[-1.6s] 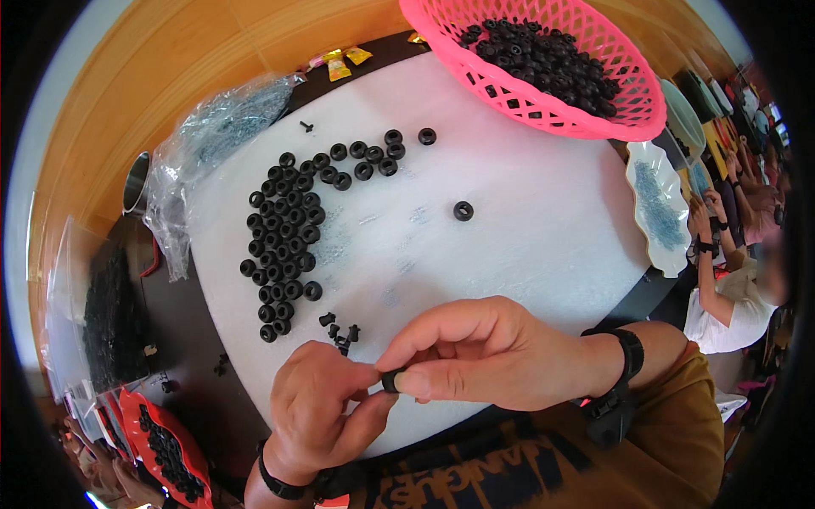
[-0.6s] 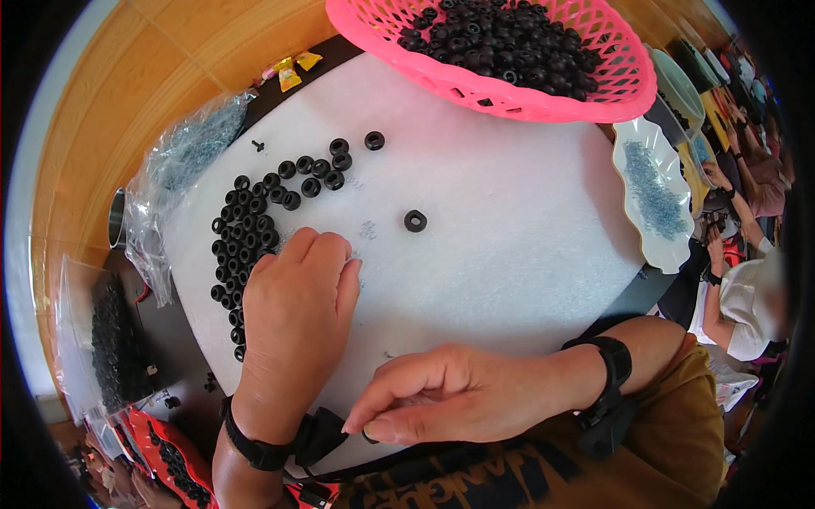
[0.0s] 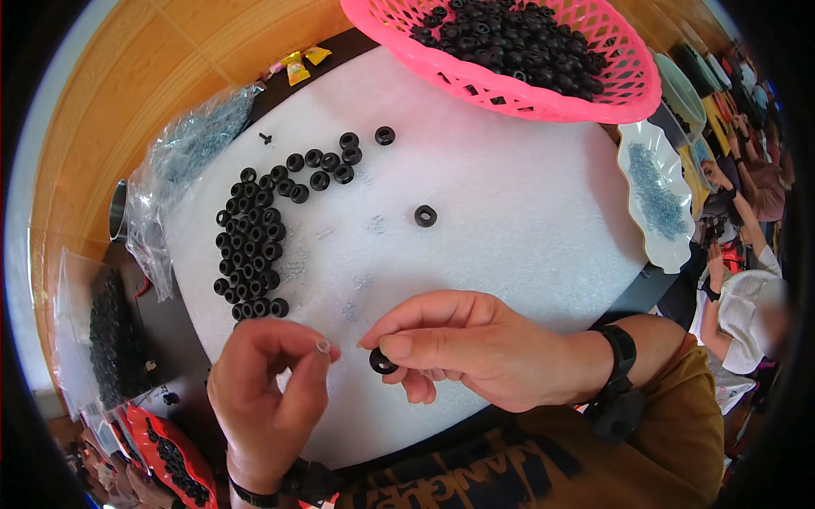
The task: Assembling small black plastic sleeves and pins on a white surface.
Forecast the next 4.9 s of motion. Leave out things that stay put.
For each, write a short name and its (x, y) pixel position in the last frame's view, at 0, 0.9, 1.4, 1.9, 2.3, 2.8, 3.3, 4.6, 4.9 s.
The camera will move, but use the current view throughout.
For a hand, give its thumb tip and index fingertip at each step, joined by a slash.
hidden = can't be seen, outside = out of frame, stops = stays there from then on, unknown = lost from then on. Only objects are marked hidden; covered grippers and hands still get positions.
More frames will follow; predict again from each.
black plastic sleeve: (382, 361) (381, 359) (388, 387) (385, 395) (381, 389) (378, 395) stops
small metal spring: (322, 346) hidden hidden (378, 395) (375, 389) (372, 396) (369, 399) hidden hidden
black plastic pin: (293, 337) (293, 337) (293, 337) (293, 337) (296, 336) (310, 367) (358, 396) stops
left hand: (317, 350)/(304, 344) (367, 372)/(374, 358) (380, 394)/(370, 373) (262, 353)/(260, 341) (290, 351)/(289, 334) (308, 374)/(297, 362) (350, 400)/(341, 390) (358, 399)/(348, 377) (359, 404)/(346, 380)
right hand: (397, 341)/(368, 343) (395, 338)/(367, 345) (403, 407)/(365, 378) (404, 414)/(361, 395) (401, 407)/(363, 380) (398, 412)/(365, 385) (393, 408)/(366, 390) (394, 408)/(371, 395) (393, 409)/(371, 397)

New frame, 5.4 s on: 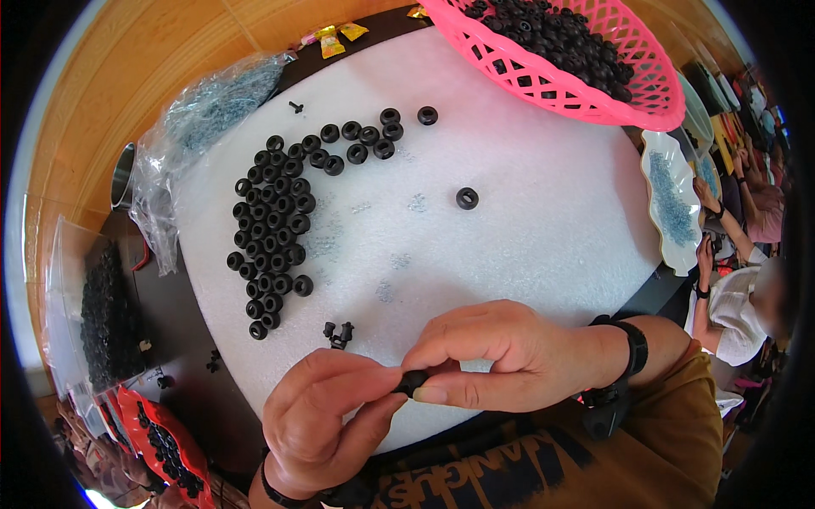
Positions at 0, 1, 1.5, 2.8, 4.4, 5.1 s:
black plastic sleeve: (414, 382) (413, 383) (418, 373) hidden (411, 404) (411, 403)
left hand: (400, 391)/(391, 373) (390, 388)/(394, 361) (394, 384)/(395, 356) (426, 392)/(407, 370) (455, 416)/(382, 378) (454, 406)/(385, 370)
right hand: (434, 395)/(408, 382) (432, 394)/(416, 385) (429, 390)/(410, 371) (432, 396)/(424, 403) (432, 400)/(423, 422) (434, 393)/(414, 418)

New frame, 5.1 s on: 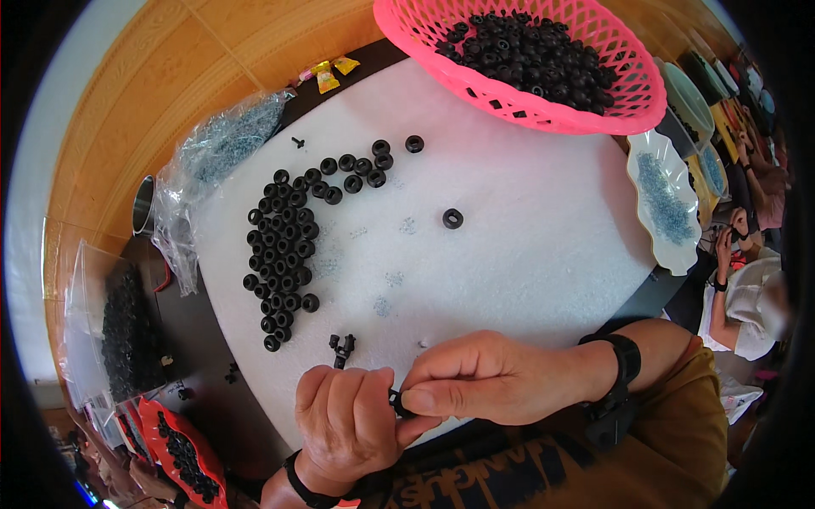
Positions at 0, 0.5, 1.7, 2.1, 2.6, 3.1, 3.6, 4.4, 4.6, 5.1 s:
black plastic sleeve: (404, 405) (404, 404) (407, 401) (413, 405) (425, 446) (438, 437) (434, 420) (437, 420) (435, 421) (420, 416)
black plastic pin: (393, 398) (394, 398) hidden hidden hidden (429, 434) (423, 421) (421, 421) (422, 423) hidden
left hand: (444, 409)/(382, 376) (445, 404)/(386, 388) (432, 394)/(397, 384) (427, 401)/(391, 386) (449, 447)/(399, 428) (462, 434)/(429, 414) (433, 419)/(426, 387) (412, 430)/(401, 428) (422, 428)/(397, 435) (431, 427)/(394, 414)
right hand: (420, 394)/(406, 419) (418, 388)/(402, 419) (422, 402)/(403, 407) (416, 400)/(415, 416) (435, 444)/(429, 456) (460, 429)/(446, 448) (453, 424)/(431, 432) (441, 436)/(434, 422) (443, 436)/(436, 421) (435, 416)/(431, 437)

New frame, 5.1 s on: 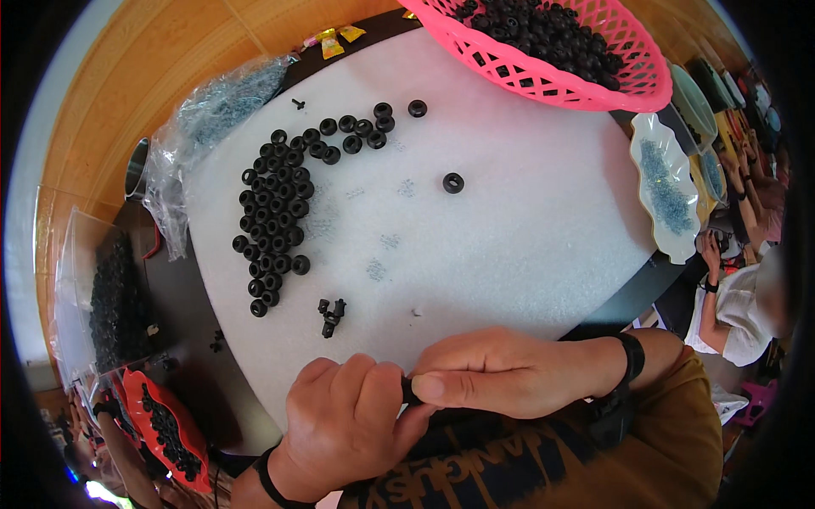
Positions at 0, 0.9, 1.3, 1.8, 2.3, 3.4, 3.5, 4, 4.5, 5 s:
left hand: (422, 402)/(384, 386) (418, 395)/(378, 387) (420, 386)/(379, 394) (439, 409)/(380, 386) (440, 413)/(377, 397) (438, 413)/(385, 402) (435, 420)/(383, 407) (399, 394)/(390, 407) (315, 410)/(319, 417) (314, 326)/(303, 333)
right hand: (429, 388)/(422, 413) (415, 375)/(416, 417) (418, 377)/(422, 413) (420, 378)/(430, 402) (423, 390)/(435, 402) (425, 384)/(437, 410) (425, 390)/(432, 409) (418, 402)/(418, 408) (595, 59)/(499, 99) (449, 253)/(430, 270)

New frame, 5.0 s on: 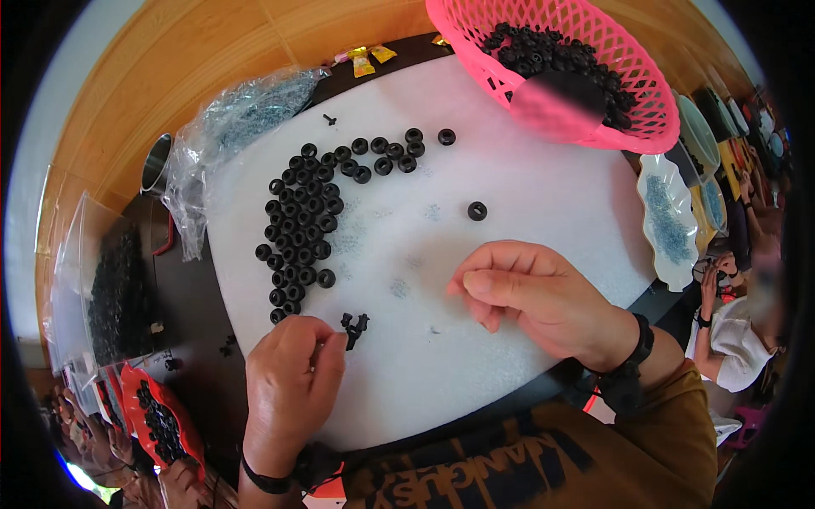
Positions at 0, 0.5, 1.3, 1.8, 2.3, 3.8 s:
black plastic sleeve: (476, 211) (476, 211) (449, 247) (478, 222) (461, 269) (439, 310)
small metal spring: hidden hidden hidden hidden (392, 302) (425, 322)
left hand: (334, 339)/(323, 345) (331, 332)/(322, 338) (336, 323)/(326, 327) (396, 306)/(393, 283) (384, 314)/(381, 301) (417, 336)/(421, 315)
right hand: (474, 276)/(454, 291) (490, 232)/(484, 194) (470, 225)/(435, 228) (494, 198)/(465, 217) (468, 254)/(444, 265) (450, 295)/(425, 304)

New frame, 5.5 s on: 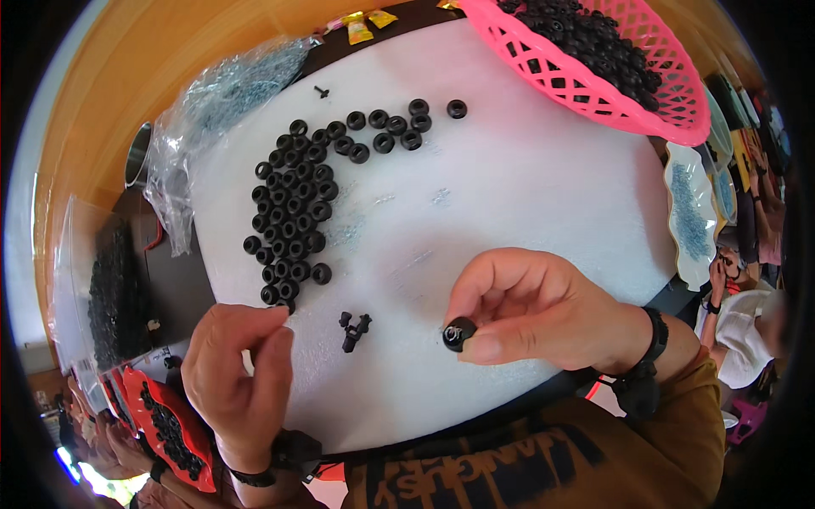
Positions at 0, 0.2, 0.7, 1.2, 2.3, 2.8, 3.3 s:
black plastic sleeve: (458, 335) (457, 323) (456, 322) (453, 340) hidden (438, 361) hidden
small metal spring: (452, 335) (450, 323) (450, 320) (443, 341) hidden (430, 362) hidden
black plastic pin: (349, 344) (349, 344) (348, 350) (400, 364) (415, 362) (413, 360) (422, 361)
left hand: (275, 330)/(274, 316) (298, 352)/(295, 340) (348, 364)/(337, 351) (385, 363)/(396, 333) (406, 375)/(400, 342) (404, 370)/(396, 342) (409, 367)/(406, 342)
right hand: (477, 353)/(455, 318) (473, 343)/(454, 306) (473, 336)/(455, 306) (474, 353)/(451, 330) unknown

